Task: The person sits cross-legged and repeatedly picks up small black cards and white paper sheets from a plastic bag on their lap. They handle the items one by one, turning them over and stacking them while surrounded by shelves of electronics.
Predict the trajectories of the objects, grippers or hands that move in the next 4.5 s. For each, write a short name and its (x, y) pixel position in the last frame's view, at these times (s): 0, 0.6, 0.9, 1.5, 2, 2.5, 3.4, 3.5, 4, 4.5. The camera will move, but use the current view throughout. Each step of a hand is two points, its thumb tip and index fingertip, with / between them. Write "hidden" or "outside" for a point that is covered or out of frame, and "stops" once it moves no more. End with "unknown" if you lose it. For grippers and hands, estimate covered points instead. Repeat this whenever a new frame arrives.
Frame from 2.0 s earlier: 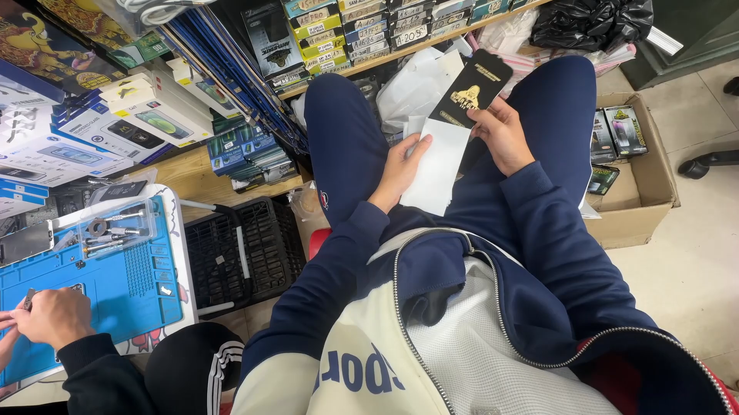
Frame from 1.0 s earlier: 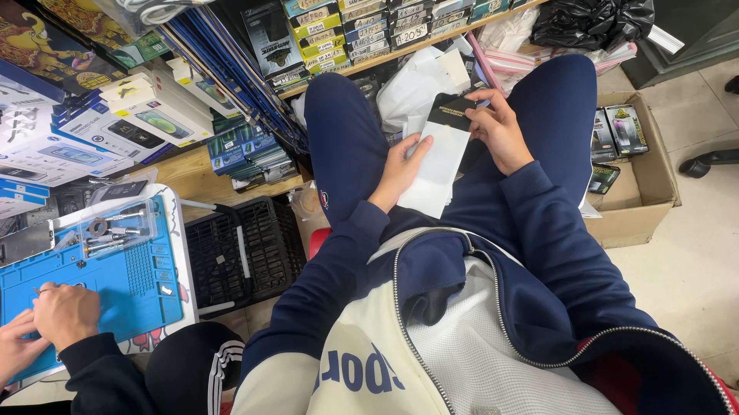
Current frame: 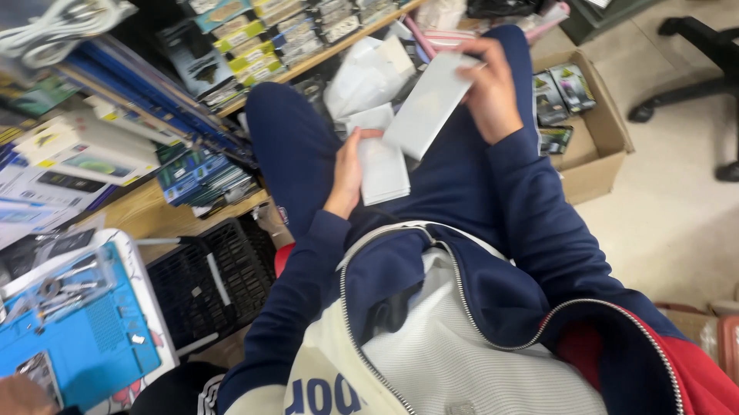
white paper sleeve: (432, 104) (569, 159) (544, 170) (549, 165) stops
stack of white paper sleeves: (380, 156) (382, 156) (381, 154) (387, 155) (391, 164) (394, 166) (396, 179) (394, 179) (386, 173) (389, 173)
black screen protector with gold logo: hidden hidden hidden hidden hidden hidden (422, 87) (418, 84) (428, 80) (403, 107)
white paper sleeve: hidden hidden hidden hidden hidden (401, 148) (398, 146) (395, 144) (380, 139) (387, 150)
left hand: (358, 131)/(380, 135) (362, 129)/(386, 136) (363, 131)/(386, 136) (372, 133)/(389, 133) (393, 144)/(391, 130) (391, 141)/(378, 124) (399, 147)/(400, 140) (396, 144)/(396, 137) (374, 135)/(380, 137) (380, 138)/(390, 141)
right hand: (459, 74)/(462, 52) (588, 169)/(592, 169) (548, 187)/(558, 181) (563, 114)/(566, 109) (397, 109)/(391, 103) (414, 102)/(412, 101) (436, 80)/(434, 97) (426, 87)/(442, 111) (460, 66)/(453, 72) (425, 94)/(426, 61)

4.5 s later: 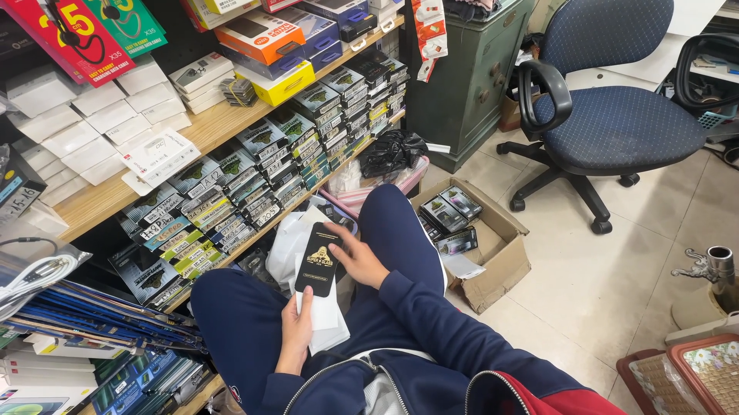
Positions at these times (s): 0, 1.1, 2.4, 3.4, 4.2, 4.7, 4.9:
left hand: (309, 289)/(319, 288) (303, 288)/(314, 288) (310, 288)/(318, 285) (309, 289)/(316, 305) (311, 290)/(320, 288) stops
right hand: (332, 247)/(326, 224) (319, 296)/(297, 283) (319, 272)/(312, 241) (319, 296)/(298, 275) (318, 289)/(300, 267) (325, 252)/(328, 219) (319, 269)/(310, 240)

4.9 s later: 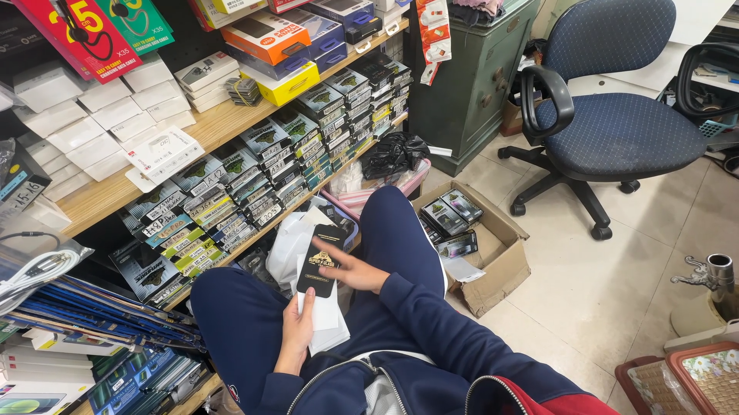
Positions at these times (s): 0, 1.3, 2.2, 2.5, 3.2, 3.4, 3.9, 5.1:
black screen protector with gold logo: (321, 261) (314, 257) (297, 256) (306, 260) (315, 260) (320, 264) (317, 260) (329, 266)
left hand: (311, 290)/(320, 287) (305, 289)/(314, 284) (294, 285)/(307, 288) (299, 282)/(311, 293) (307, 289)/(317, 295) stops
right hand: (320, 270)/(311, 240) (319, 282)/(302, 266) (310, 294)/(299, 296) (320, 253)/(312, 238) (309, 291)/(296, 280) (317, 253)/(308, 231) (309, 303)/(293, 289) (334, 259)/(333, 257)

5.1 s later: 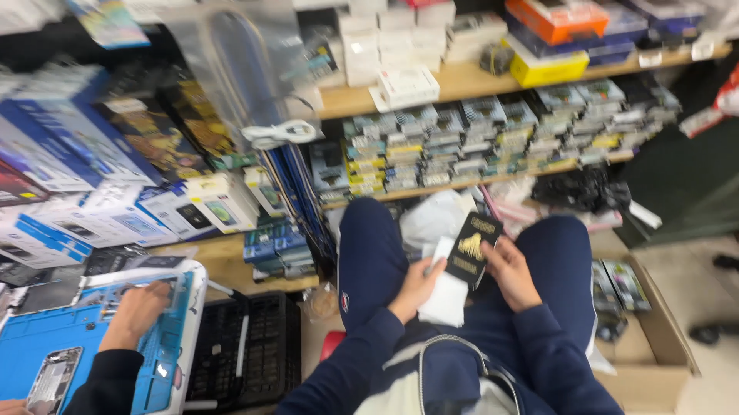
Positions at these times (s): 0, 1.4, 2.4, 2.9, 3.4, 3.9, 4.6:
stack of white paper sleeves: (442, 294) (439, 289) (439, 289) (433, 288) (446, 288) (448, 277) (445, 277)
black screen protector with gold logo: (472, 249) (483, 231) (477, 232) (469, 235) hidden hidden hidden
white paper sleeve: (447, 284) (451, 278) (452, 275) (450, 277) (463, 262) (592, 218) (589, 344)
right hand: (481, 246)/(480, 243) (490, 232)/(490, 221) (478, 242)/(502, 213) (472, 250)/(483, 226) (484, 243)/(487, 236) (630, 236)/(650, 224) (595, 355)/(609, 357)

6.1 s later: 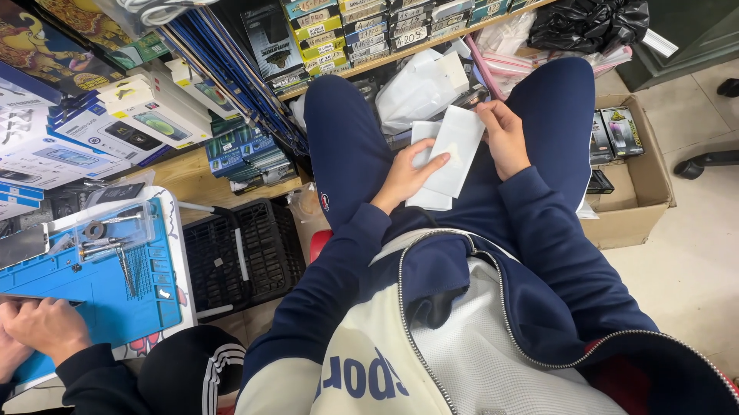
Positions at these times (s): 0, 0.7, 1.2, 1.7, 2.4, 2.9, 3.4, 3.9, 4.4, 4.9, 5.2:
black screen protector with gold logo: hidden hidden hidden (476, 121) (484, 107) (459, 120) (455, 111) (456, 115) (462, 120) (459, 119) (448, 110)
white paper sleeve: (454, 151) (451, 155) (453, 156) (448, 166) (435, 155) (436, 159) (432, 157) (433, 159) (437, 160) (436, 159) (429, 153)
left hand: (450, 155)/(445, 145) (449, 156)/(443, 145) (449, 162)/(443, 150) (454, 157)/(452, 156) (430, 138)/(435, 139) (431, 142)/(438, 143) (428, 136)/(435, 135) (428, 137)/(436, 137) (431, 142)/(439, 142) (435, 141)/(441, 140) (423, 134)/(430, 134)
right hand: (481, 106)/(472, 113) (477, 105)/(459, 114) (478, 109)/(467, 119) (486, 104)/(479, 108) (510, 93)/(501, 102) (472, 109)/(482, 77) (448, 132)/(441, 110) (432, 166)/(420, 138) (460, 120)/(467, 84) (469, 113)/(486, 77) (436, 154)/(424, 131)

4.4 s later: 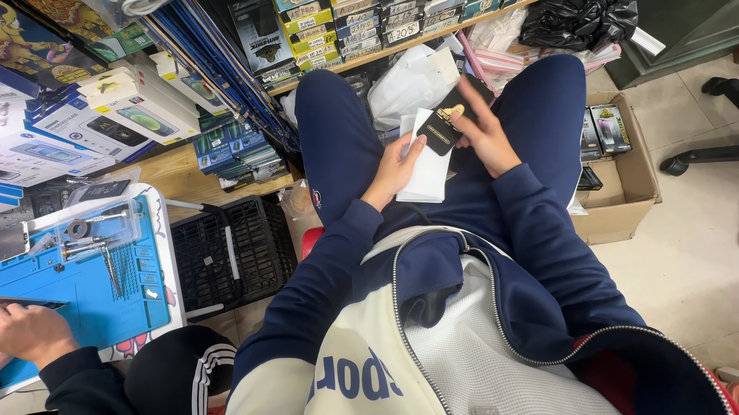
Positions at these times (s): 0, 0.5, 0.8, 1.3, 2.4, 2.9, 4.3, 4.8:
black screen protector with gold logo: (455, 115) (451, 114) (441, 106) (448, 111) (454, 119) (458, 119) (452, 110) (449, 114)
right hand: (453, 116)/(459, 80) (461, 109)/(478, 73) (429, 150)/(417, 127) (461, 108)/(481, 70) (459, 110)/(464, 83) (456, 115)/(450, 94) (439, 143)/(423, 125) (459, 109)/(457, 83)

